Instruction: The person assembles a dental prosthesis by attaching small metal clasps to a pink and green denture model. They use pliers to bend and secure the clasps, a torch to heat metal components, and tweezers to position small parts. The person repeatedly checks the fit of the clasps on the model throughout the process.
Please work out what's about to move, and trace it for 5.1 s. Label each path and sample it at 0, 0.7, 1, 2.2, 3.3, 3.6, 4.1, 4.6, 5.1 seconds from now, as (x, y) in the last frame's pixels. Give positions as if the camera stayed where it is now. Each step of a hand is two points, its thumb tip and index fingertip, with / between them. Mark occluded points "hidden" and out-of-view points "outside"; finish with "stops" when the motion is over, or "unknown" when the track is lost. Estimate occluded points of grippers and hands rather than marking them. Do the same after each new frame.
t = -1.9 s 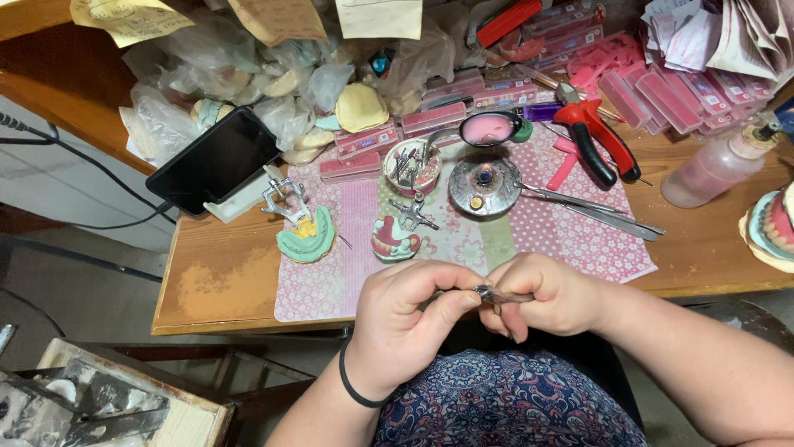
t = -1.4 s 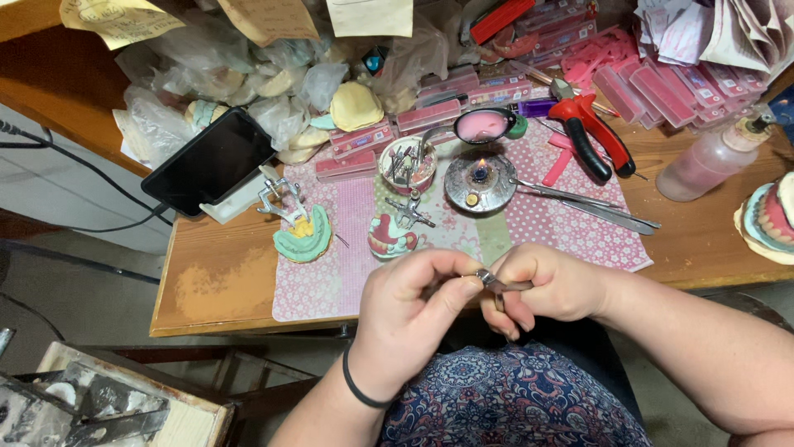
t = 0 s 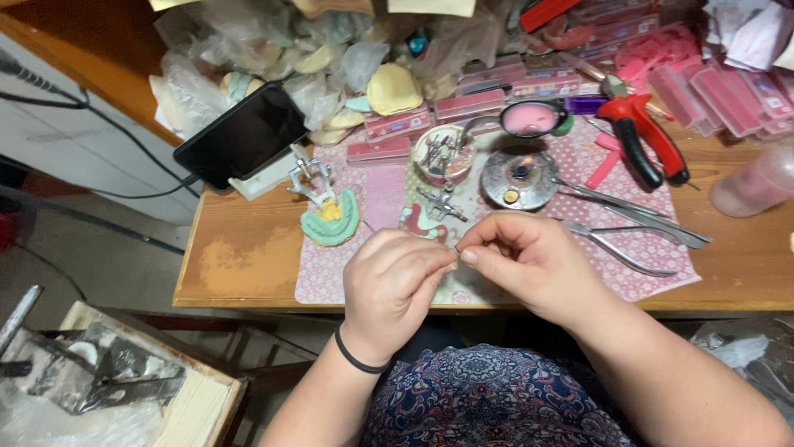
small wire clasp: (455, 252) (427, 238) (423, 238) hidden hidden hidden hidden hidden hidden
left hand: (449, 260)/(455, 259) (415, 251)/(408, 207) (420, 247)/(413, 210) (420, 240)/(417, 211) (423, 241)/(420, 212) (424, 241)/(419, 212) (424, 242)/(415, 194) (425, 245)/(415, 198) (423, 244)/(417, 190)
right hand: (465, 253)/(459, 251) (436, 240)/(435, 237) (432, 237)/(431, 235) (440, 242)/(435, 224) (437, 240)/(435, 226) (437, 241)/(435, 225) (440, 242)/(438, 221) stops

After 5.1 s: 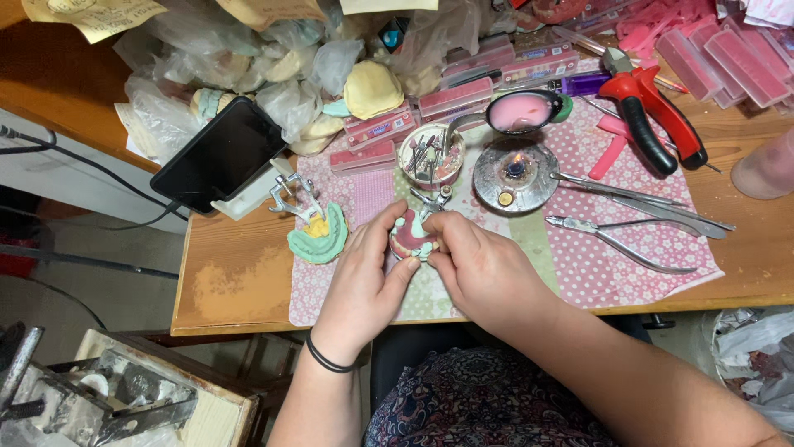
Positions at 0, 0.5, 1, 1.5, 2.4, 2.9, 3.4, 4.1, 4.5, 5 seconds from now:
pink and green denture model on articulator: (413, 235) (410, 235) (391, 224) (392, 204) (413, 189) (413, 189) (415, 189) (414, 191) (413, 191) (409, 195)
thin metal wax carver: (619, 191) (619, 191) (622, 191) (624, 193) (606, 174) (618, 145) (607, 145) (607, 136) (604, 160) (599, 163)
left hand: (415, 259)/(403, 202) (409, 264)/(394, 206) (394, 255)/(368, 198) (395, 236)/(362, 180) (421, 221)/(382, 163) (418, 221)/(382, 165) stops
right hand: (434, 251)/(431, 233) (441, 254)/(438, 228) (650, 197)/(656, 193) (659, 186)/(653, 194) (617, 172)/(581, 159) (625, 142)/(608, 131) (616, 142)/(596, 133) (625, 128)/(594, 125) (621, 154)/(593, 151) (620, 157)/(594, 155)

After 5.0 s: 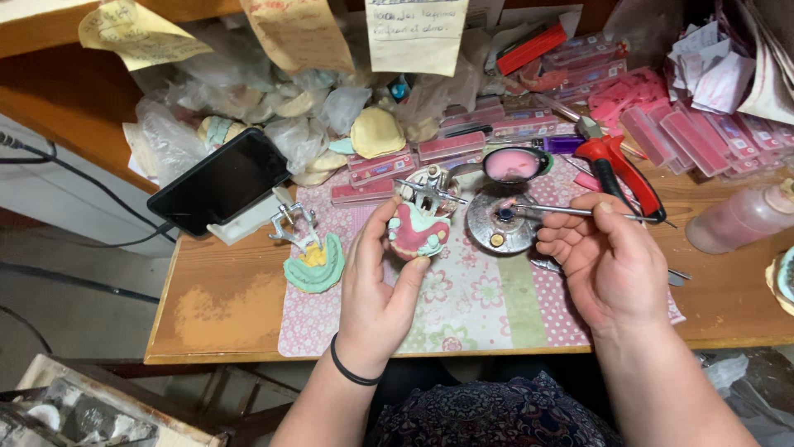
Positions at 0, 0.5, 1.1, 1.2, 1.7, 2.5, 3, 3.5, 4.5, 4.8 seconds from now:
thin metal wax carver: (581, 212) (467, 241) hidden hidden (413, 308) (422, 317) (413, 320) (421, 330) (673, 223) (585, 244)
right hand: (598, 209)/(576, 205) (532, 248)/(509, 242) (499, 305)/(485, 283) (513, 309)/(495, 286) (488, 314)/(473, 289) (487, 317)/(472, 290) (487, 318)/(472, 289) (487, 322)/(472, 294) (649, 236)/(630, 196) (598, 250)/(589, 242)

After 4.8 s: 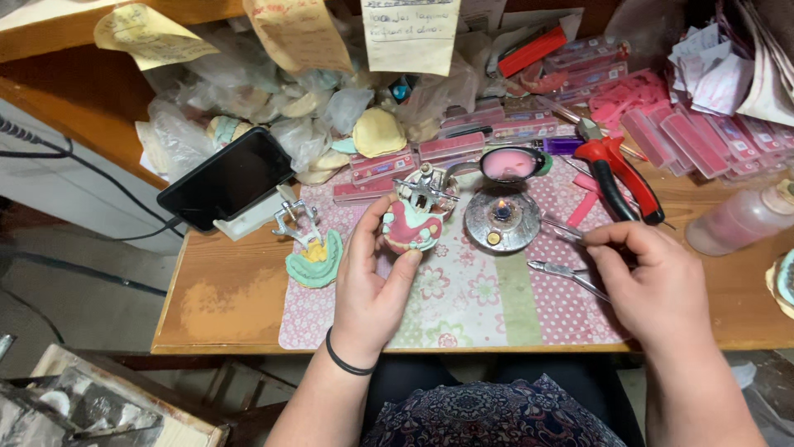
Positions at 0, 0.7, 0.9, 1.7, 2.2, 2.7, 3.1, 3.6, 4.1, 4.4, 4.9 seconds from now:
pink and green denture model on articulator: (413, 223) (410, 224) (409, 223) (410, 225) (409, 225) (410, 225) (411, 224) (408, 227) (415, 279) stops
thin metal wax carver: (573, 233) (613, 245) stops
left hand: (416, 251)/(386, 201) (413, 251)/(385, 200) (413, 251)/(386, 201) (417, 253)/(387, 202) (414, 253)/(386, 201) (415, 254)/(386, 201) (416, 254)/(388, 202) (413, 254)/(384, 203) (413, 301)/(402, 252) (411, 306)/(391, 249) (413, 305)/(392, 254)
right hand: (599, 250)/(591, 241) (546, 282)/(553, 273) (572, 270)/(568, 263) (545, 291)/(550, 287) (546, 291)/(549, 286) (546, 291)/(551, 286) (546, 291)/(551, 286) (550, 288)/(553, 286) stops

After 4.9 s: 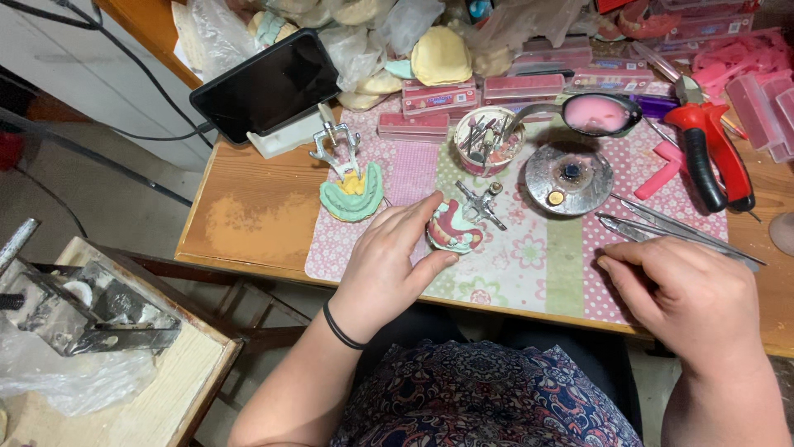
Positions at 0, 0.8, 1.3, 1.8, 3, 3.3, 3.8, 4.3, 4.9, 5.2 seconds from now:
green and yellow dental cast on articulator: (351, 191) (351, 191) (351, 191) (351, 191) (351, 191) (351, 191) (351, 191) (351, 191) (337, 161) (329, 145)
small artificial tooth: hidden (479, 246) (479, 243) (478, 247) hidden hidden (487, 227) (511, 223) hidden hidden
left hand: (454, 255)/(439, 198) (461, 252)/(442, 197) (459, 246)/(439, 196) (463, 255)/(444, 198) (468, 265)/(456, 191) (471, 263)/(457, 191) (476, 263)/(453, 191) (507, 247)/(498, 194) (397, 164)/(396, 155) (411, 169)/(404, 171)
right hand: (606, 257)/(610, 256) (564, 273)/(573, 267) (560, 271)/(567, 267) (560, 270)/(569, 267) (479, 241)/(471, 233) (479, 241)/(471, 234) (493, 230)/(484, 221) (526, 220)/(506, 225) (549, 220)/(528, 208) (557, 221)/(536, 209)

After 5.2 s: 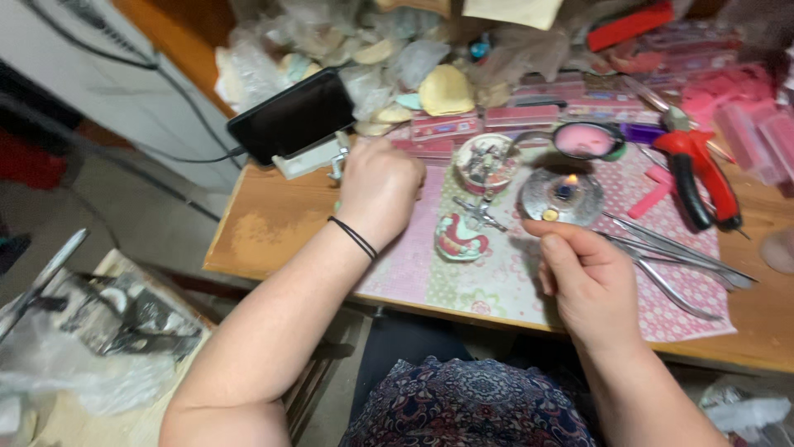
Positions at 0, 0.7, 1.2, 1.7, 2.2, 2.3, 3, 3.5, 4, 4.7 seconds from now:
pink and green denture model on articulator: (463, 236) (463, 236) (463, 236) (463, 236) (463, 236) (463, 237) (469, 239) (464, 247) (463, 247) (464, 254)
thin metal wax carver: (676, 247) (659, 235) (646, 232) (741, 205) (635, 231) (636, 234) (565, 294) (526, 320) (517, 320) (529, 325)
green and yellow dental cast on articulator: (342, 168) (374, 206) (368, 210) (358, 209) stops
left hand: (416, 190)/(409, 192) (385, 243)/(375, 192) (375, 237)/(370, 192) (436, 260)/(421, 212) (472, 267)/(461, 202) (473, 267)/(460, 203) (478, 261)/(479, 241) (468, 268)/(475, 247) (468, 268)/(475, 248) (471, 273)/(478, 256)
right hand: (546, 236)/(528, 226) (684, 256)/(685, 251) (694, 273)/(679, 254) (730, 246)/(689, 219) (624, 220)/(612, 204) (627, 222)/(615, 209) (532, 287)/(529, 269) (508, 299)/(501, 293) (502, 302)/(483, 286) (511, 299)/(494, 294)

